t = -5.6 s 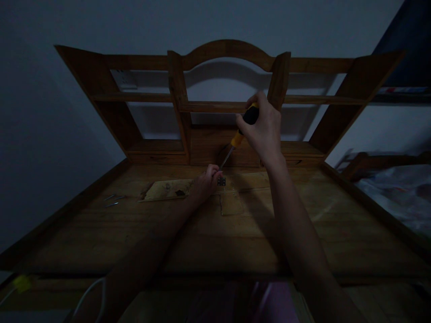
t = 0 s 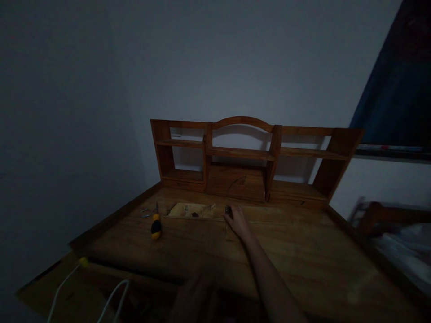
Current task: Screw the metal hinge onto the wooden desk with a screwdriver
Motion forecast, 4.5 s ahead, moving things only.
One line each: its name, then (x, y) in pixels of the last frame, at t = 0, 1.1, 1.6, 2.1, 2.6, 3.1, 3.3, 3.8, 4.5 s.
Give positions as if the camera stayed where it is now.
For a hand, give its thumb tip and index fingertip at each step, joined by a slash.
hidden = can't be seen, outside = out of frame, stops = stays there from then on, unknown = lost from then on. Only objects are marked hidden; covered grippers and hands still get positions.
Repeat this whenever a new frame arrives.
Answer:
left hand: (216, 262)/(222, 252) (227, 205)/(229, 201) (225, 206)/(229, 203) (225, 208)/(227, 206) (222, 205)/(227, 203) (225, 206)/(229, 204) stops
right hand: (224, 214)/(226, 207) (232, 203)/(233, 203) (228, 207)/(231, 198) (226, 211)/(229, 198) (228, 206)/(227, 203) (228, 205)/(228, 205) (229, 204)/(230, 205) stops

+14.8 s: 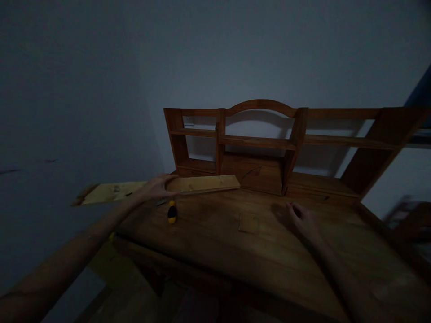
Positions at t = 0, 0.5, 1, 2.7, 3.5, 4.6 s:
long wooden plank: (162, 188) (156, 195) (151, 197) (158, 193) stops
small wooden block: (249, 223) (249, 223) (249, 223) (144, 213) (148, 213) (148, 213)
left hand: (181, 193)/(179, 176) (170, 197)/(169, 184) (165, 201)/(167, 188) (149, 219)/(144, 207) (235, 197)/(232, 200) (243, 204)/(243, 205)
right hand: (288, 207)/(289, 213) (289, 206)/(289, 212) (289, 207)/(290, 213) (284, 211)/(285, 216) (286, 210)/(284, 212) (279, 211)/(278, 218)

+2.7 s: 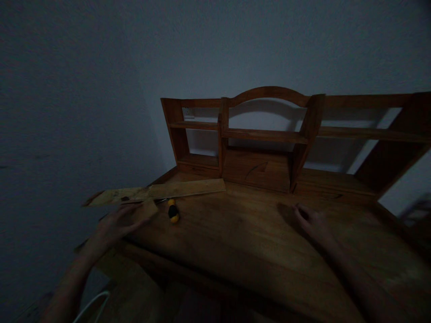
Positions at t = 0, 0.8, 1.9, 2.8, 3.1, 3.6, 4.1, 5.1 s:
long wooden plank: (158, 191) (158, 191) (158, 191) (158, 191) (158, 191) (157, 191) (186, 197) (260, 212)
left hand: (147, 219)/(143, 205) (240, 196)/(238, 200) (248, 203)/(249, 204) (248, 201)/(249, 204) (241, 194)/(244, 194) (185, 197)/(186, 183) unknown
right hand: (294, 211)/(294, 216) (296, 210)/(293, 211) (289, 211)/(288, 218) (285, 213)/(286, 222) (293, 208)/(292, 215) (296, 208)/(295, 215) (306, 206)/(304, 211) unknown

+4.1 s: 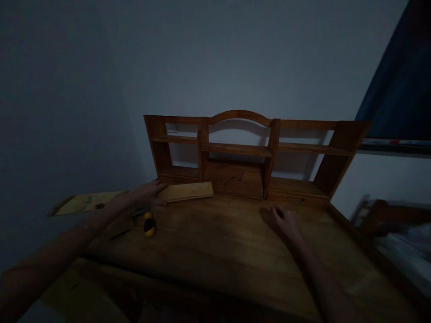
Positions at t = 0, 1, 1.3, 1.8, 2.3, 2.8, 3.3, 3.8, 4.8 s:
long wooden plank: (164, 208) (232, 218) (229, 216) (229, 216) (226, 216) (229, 216) stops

